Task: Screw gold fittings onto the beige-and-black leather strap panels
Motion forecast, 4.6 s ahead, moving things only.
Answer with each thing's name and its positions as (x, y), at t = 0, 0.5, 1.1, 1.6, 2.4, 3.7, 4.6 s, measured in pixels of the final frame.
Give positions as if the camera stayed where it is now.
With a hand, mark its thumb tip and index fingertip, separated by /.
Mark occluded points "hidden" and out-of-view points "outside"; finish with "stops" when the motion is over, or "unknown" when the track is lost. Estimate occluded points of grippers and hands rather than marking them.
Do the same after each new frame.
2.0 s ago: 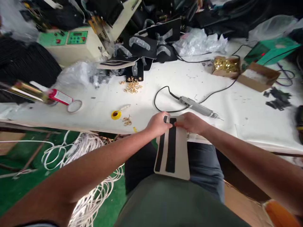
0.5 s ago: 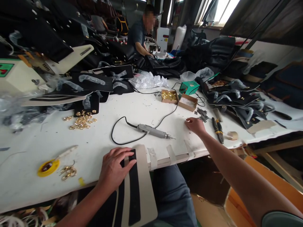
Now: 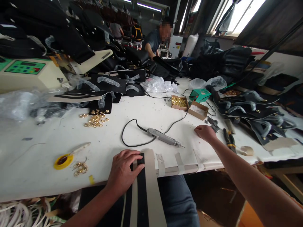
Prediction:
beige-and-black leather strap panel: (141, 190) (145, 198) (146, 203) (146, 203) (147, 198) stops
gray electric screwdriver: (163, 137) (163, 137) (163, 137) (163, 137) (163, 137) (163, 137) (156, 137)
right hand: (196, 131)/(196, 132) (197, 130)/(197, 130) (142, 163)/(143, 164) (142, 163)/(145, 164) (142, 163)/(146, 165) (144, 157)/(147, 159) (140, 142)/(150, 145)

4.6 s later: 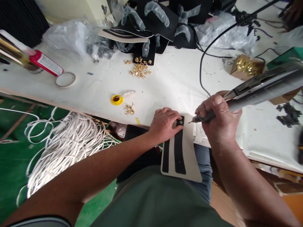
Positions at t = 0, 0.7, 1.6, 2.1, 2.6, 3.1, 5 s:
beige-and-black leather strap panel: (180, 149) (179, 152) (179, 152) (180, 151) (181, 151) (180, 150) (159, 172)
gray electric screwdriver: (251, 93) (227, 98) (222, 101) (220, 101) (221, 102) (217, 105) (240, 122)
left hand: (182, 127)/(181, 120) (181, 127)/(181, 120) (181, 127)/(181, 121) (181, 127)/(181, 121) (181, 127)/(181, 122) (182, 127)/(180, 122) (133, 150)/(126, 134)
right hand: (213, 95)/(215, 106) (192, 103)/(194, 114) (186, 108)/(192, 119) (185, 107)/(189, 116) (187, 109)/(188, 117) (187, 107)/(190, 118) (184, 173)/(176, 165)

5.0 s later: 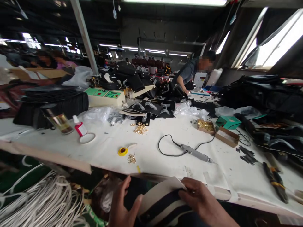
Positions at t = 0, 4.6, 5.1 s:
right hand: (178, 193)/(174, 198) (185, 109)/(187, 110) (182, 106)/(183, 106)

